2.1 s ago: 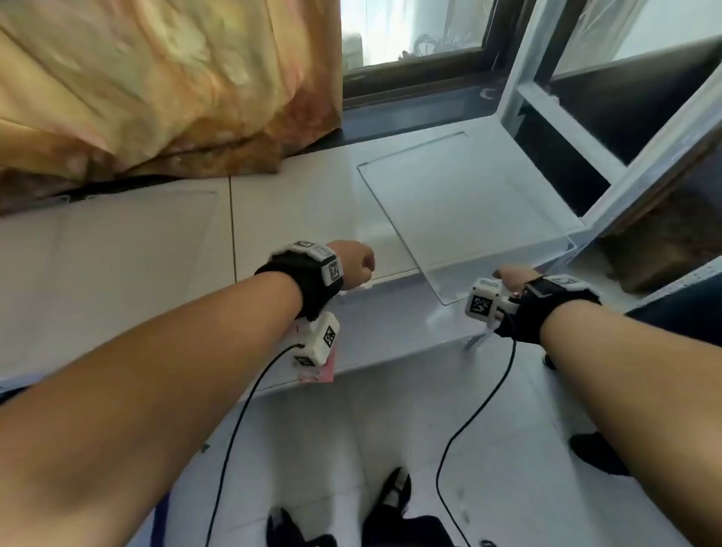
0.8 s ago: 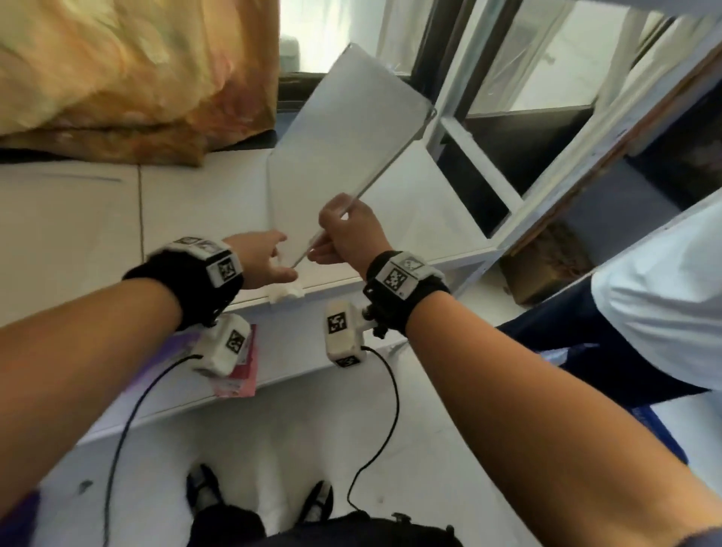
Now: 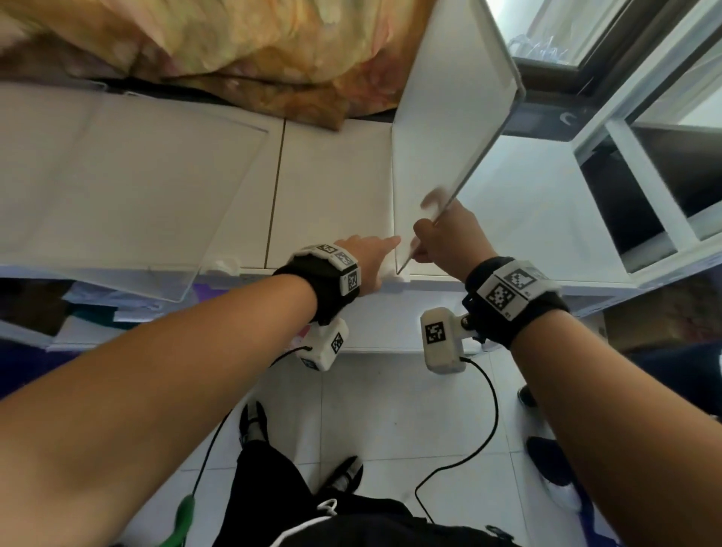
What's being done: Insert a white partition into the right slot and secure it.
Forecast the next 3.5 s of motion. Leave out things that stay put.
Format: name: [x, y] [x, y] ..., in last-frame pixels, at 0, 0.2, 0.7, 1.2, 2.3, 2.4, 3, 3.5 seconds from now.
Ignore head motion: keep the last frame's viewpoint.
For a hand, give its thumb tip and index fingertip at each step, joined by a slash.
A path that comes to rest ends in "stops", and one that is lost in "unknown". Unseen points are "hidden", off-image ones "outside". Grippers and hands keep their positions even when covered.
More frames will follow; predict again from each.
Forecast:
translucent white partition panel: [449, 118] [448, 118] [428, 124] [439, 121] [430, 121] [428, 119] [425, 122] [428, 125]
left hand: [381, 278]/[396, 232] [382, 280]/[398, 235] [396, 276]/[388, 248] [401, 272]/[391, 250] [407, 276]/[391, 250] [409, 276]/[392, 251] [404, 271]/[387, 247] [384, 205]/[384, 188]
right hand: [423, 224]/[421, 212] [425, 226]/[421, 214] [408, 235]/[412, 252] [418, 252]/[411, 247] [411, 248]/[402, 240] [412, 248]/[402, 240] [411, 247]/[402, 239] [417, 249]/[415, 260]

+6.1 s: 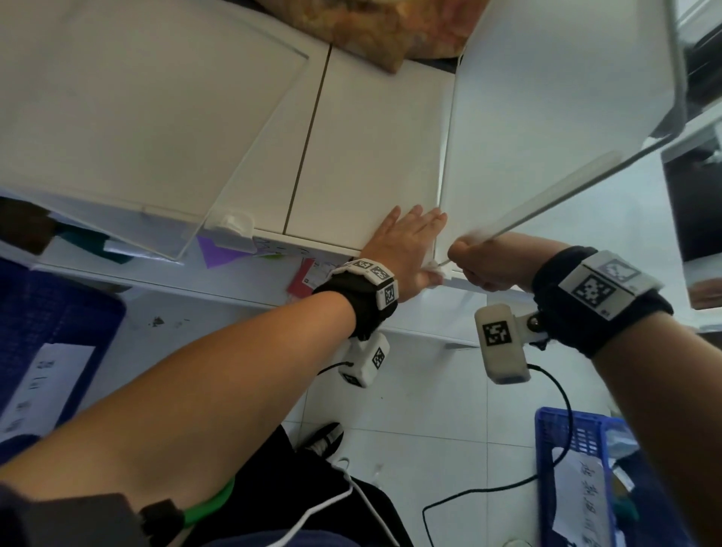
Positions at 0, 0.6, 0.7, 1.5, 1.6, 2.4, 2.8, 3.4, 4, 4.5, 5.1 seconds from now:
translucent white partition panel: [553, 107] [544, 97] [543, 95] [544, 115] [538, 119] [544, 109] [545, 103] [549, 109] [541, 111] [531, 113] [464, 85]
small white plastic slot clip: [432, 277] [432, 277] [432, 277] [432, 277] [432, 277] [432, 277] [432, 277] [430, 275] [428, 269] [422, 270] [375, 259]
left hand: [442, 276]/[443, 212] [439, 274]/[435, 254] [440, 277]/[436, 257] [443, 273]/[437, 249] [446, 271]/[435, 242] [441, 274]/[448, 200] [422, 270]/[440, 200] [404, 256]/[398, 240] [413, 276]/[416, 239] [367, 278]/[385, 203] [359, 277]/[358, 207]
right hand: [456, 253]/[466, 271] [448, 213]/[452, 220] [437, 220]/[464, 188] [435, 242]/[432, 261] [440, 248]/[438, 259] [442, 251]/[448, 264] [465, 274]/[465, 273] [440, 273]/[447, 290] [434, 266]/[443, 289] [429, 265]/[439, 286] [386, 258]/[397, 278]

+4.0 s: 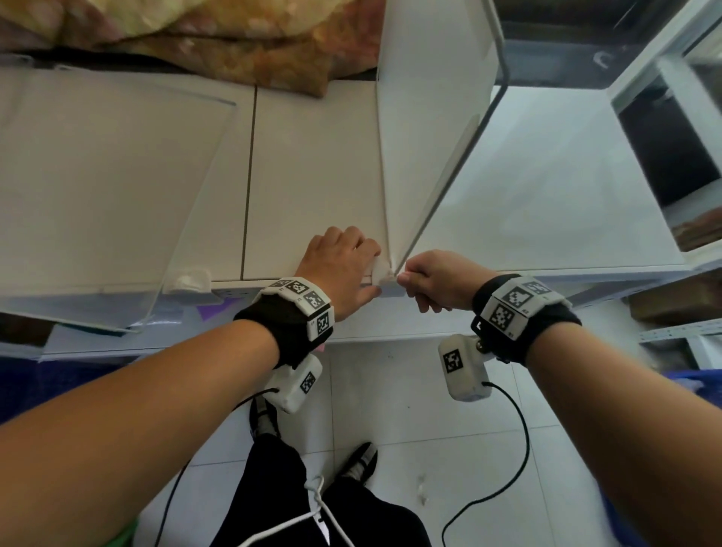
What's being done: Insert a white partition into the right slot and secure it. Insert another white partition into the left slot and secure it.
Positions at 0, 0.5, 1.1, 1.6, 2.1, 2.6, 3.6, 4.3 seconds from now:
translucent white partition panel: [437, 107] [427, 112] [351, 104] [346, 104] [309, 55] stops
translucent white partition panel: [107, 192] [107, 192] [107, 192] [107, 192] [107, 192] [107, 192] [88, 73] [262, 51]
small white plastic slot clip: [387, 281] [382, 283] [336, 283] [333, 283] [325, 285] stops
left hand: [380, 289]/[375, 252] [335, 302]/[334, 225] [326, 303]/[309, 235] [327, 291]/[315, 232] [246, 258]/[253, 223] [13, 252]/[26, 224] outside [128, 285]/[131, 205]
right hand: [398, 275]/[411, 295] [391, 275]/[406, 294] [347, 278]/[362, 296] [342, 279]/[358, 296] [335, 320]/[348, 338] [140, 292]/[155, 329] outside [120, 171]/[136, 163]

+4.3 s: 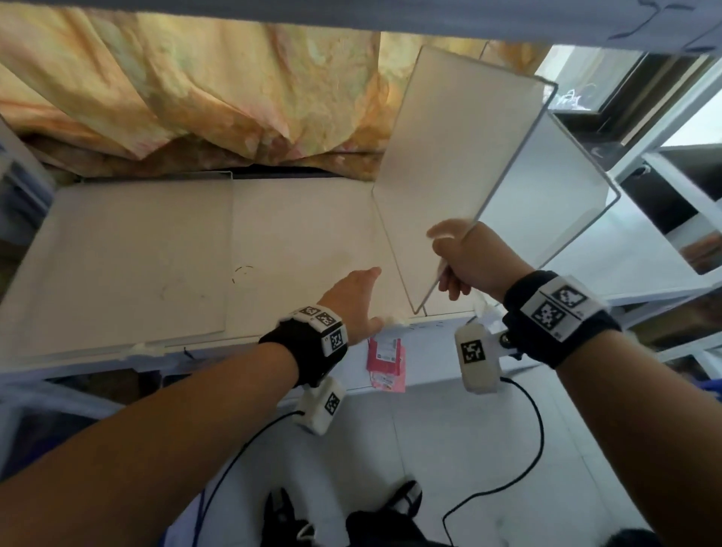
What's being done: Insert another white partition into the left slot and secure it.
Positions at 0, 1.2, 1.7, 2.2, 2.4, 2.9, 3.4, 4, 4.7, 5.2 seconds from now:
translucent white partition panel: [457, 169] [430, 159] [434, 175] [425, 179] [411, 178] [420, 186] [414, 195] [397, 198] [405, 194] [411, 202]
left hand: [386, 319]/[376, 265] [344, 314]/[331, 271] [399, 332]/[386, 273] [407, 318]/[385, 269] [408, 319]/[384, 267] [400, 325]/[383, 276] [394, 328]/[381, 308] [399, 318]/[386, 317] [394, 333]/[377, 292] [379, 333]/[368, 287]
right hand: [441, 243]/[428, 238] [411, 236]/[403, 238] [416, 267]/[408, 267] [410, 272]/[414, 293] [398, 309]/[407, 302] [426, 328]/[420, 315] [401, 311]/[427, 319] [390, 300]/[397, 315] [402, 329]/[422, 312] [396, 326]/[407, 323]

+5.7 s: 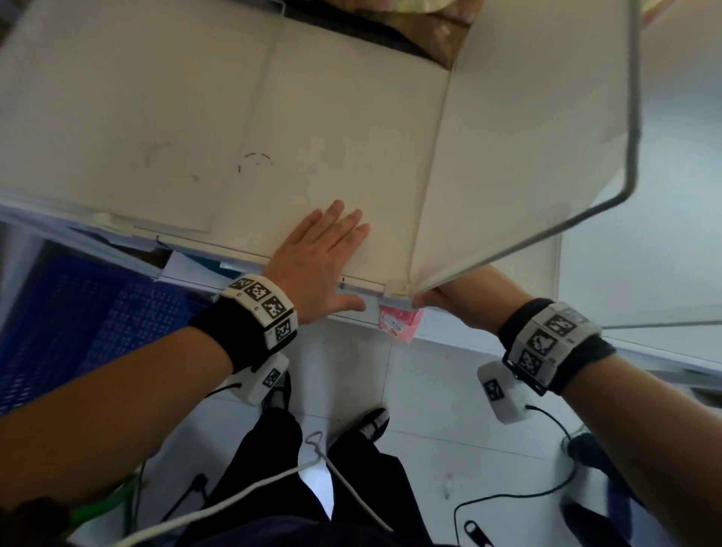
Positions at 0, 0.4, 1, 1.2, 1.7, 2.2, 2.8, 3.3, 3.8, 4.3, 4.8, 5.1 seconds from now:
translucent white partition panel: [666, 214] [666, 214] [666, 214] [666, 214] [666, 214] [666, 214] [666, 214] [666, 214] outside [706, 155] [673, 150] [667, 137]
translucent white partition panel: [525, 141] [477, 118] [451, 112] [446, 109] [444, 84] [451, 65] [457, 73] [417, 80] stops
small white plastic slot clip: [556, 335] [556, 335] [556, 335] [556, 335] [556, 335] [556, 335] [556, 335] [556, 335] [553, 328] stops
small white plastic slot clip: [396, 293] [372, 287] [361, 282] [359, 280] [361, 288] stops
left hand: [366, 304]/[363, 222] [357, 306]/[351, 227] [356, 291]/[351, 231] [355, 289]/[351, 232] [348, 288]/[354, 224] [366, 296]/[376, 233] [379, 292]/[376, 227] [390, 371]/[410, 366] [558, 350]/[569, 290] [563, 334]/[565, 286] [564, 338]/[566, 294] [566, 340]/[563, 296]
right hand: [411, 293]/[416, 305] [381, 293]/[394, 298] [369, 289]/[382, 292] [368, 288]/[381, 291] [373, 294]/[394, 295] [356, 247]/[371, 284] [370, 267]/[381, 276] [487, 354]/[499, 375] [586, 311]/[580, 326] [578, 318]/[575, 318] [579, 318]/[574, 317] [577, 322]/[570, 327]

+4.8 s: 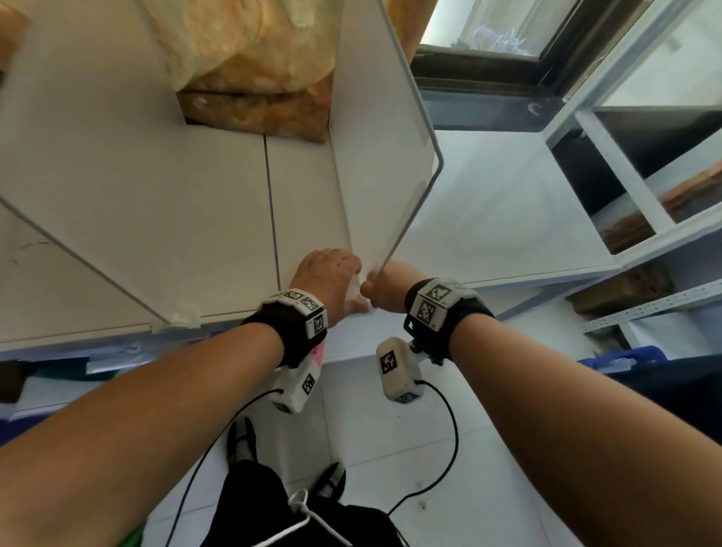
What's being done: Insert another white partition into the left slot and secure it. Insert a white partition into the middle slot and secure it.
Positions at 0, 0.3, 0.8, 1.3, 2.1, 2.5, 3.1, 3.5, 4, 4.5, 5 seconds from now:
left hand: [369, 302]/[360, 268] [368, 303]/[358, 270] [284, 318]/[281, 307] outside outside outside outside outside outside outside outside
right hand: [368, 282]/[374, 284] [363, 285]/[371, 292] [284, 335]/[291, 345] outside outside outside outside outside outside outside outside

